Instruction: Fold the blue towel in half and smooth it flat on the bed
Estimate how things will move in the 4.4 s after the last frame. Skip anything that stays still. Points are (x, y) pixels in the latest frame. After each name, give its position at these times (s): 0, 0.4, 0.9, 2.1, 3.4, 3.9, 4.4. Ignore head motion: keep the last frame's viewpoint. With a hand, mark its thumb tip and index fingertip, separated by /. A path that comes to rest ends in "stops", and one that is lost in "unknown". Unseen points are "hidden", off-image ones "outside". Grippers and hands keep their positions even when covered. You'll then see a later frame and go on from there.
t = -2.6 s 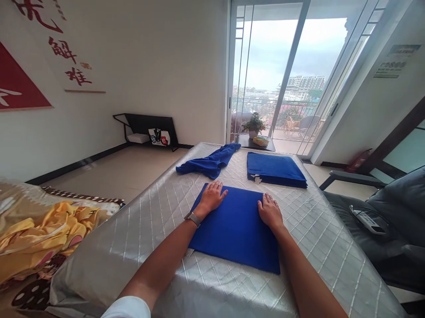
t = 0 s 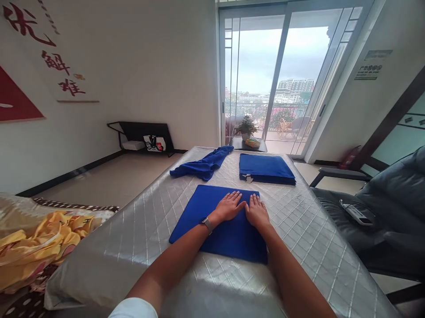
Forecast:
left hand: (245, 204)/(243, 195) (217, 195)/(213, 188) (216, 195)/(212, 188) (240, 200)/(237, 191) (212, 192)/(209, 186) stops

